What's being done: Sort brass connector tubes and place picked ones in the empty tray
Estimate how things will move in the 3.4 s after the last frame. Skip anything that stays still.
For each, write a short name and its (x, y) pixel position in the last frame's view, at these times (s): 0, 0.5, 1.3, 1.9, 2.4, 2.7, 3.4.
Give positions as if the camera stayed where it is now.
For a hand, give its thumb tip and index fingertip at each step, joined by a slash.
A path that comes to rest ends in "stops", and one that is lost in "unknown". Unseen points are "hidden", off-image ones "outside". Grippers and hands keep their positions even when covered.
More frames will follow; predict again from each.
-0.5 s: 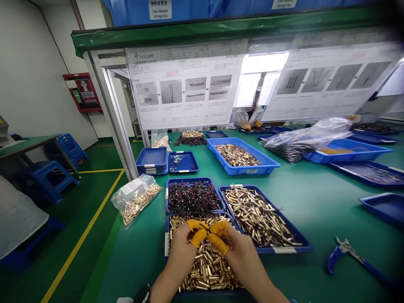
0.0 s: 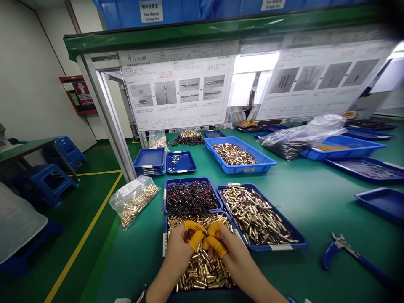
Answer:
small bunch of red and black wires: (208, 235) (208, 233) (208, 234) (211, 235) (212, 235) (209, 237) (240, 221)
left hand: (205, 234)/(204, 232) (204, 235)/(201, 230) (203, 231)/(205, 233) (199, 241)/(206, 240) (201, 237)/(204, 237) (202, 241)/(204, 245) (207, 249)/(210, 243)
right hand: (215, 246)/(211, 245) (210, 235)/(208, 237) (210, 237)/(214, 249) (212, 237)/(213, 241) (217, 236)/(216, 242) (211, 240)/(214, 245) (232, 217)/(233, 217)

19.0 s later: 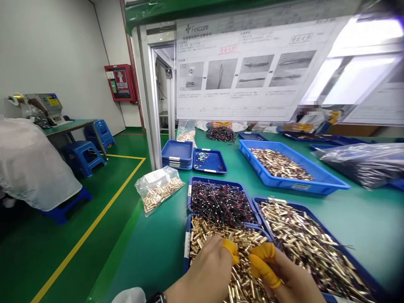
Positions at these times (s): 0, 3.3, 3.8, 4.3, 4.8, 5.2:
handful of brass connector tubes: hidden hidden (215, 251) (205, 237) (215, 249) (217, 254)
left hand: (213, 261)/(228, 265) (240, 259)/(228, 256) (232, 251)/(234, 249) (213, 236)/(219, 239) (238, 252)/(230, 254) (236, 254)/(232, 258)

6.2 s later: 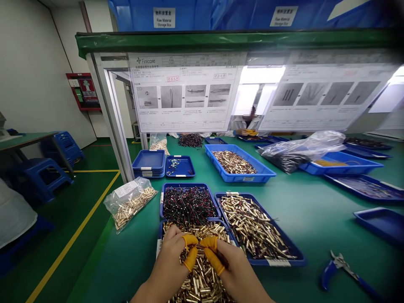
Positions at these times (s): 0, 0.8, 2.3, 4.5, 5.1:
right hand: (206, 250)/(210, 263) (208, 252)/(212, 263) (211, 244)/(211, 240) (204, 243)/(208, 246) (205, 247)/(211, 260)

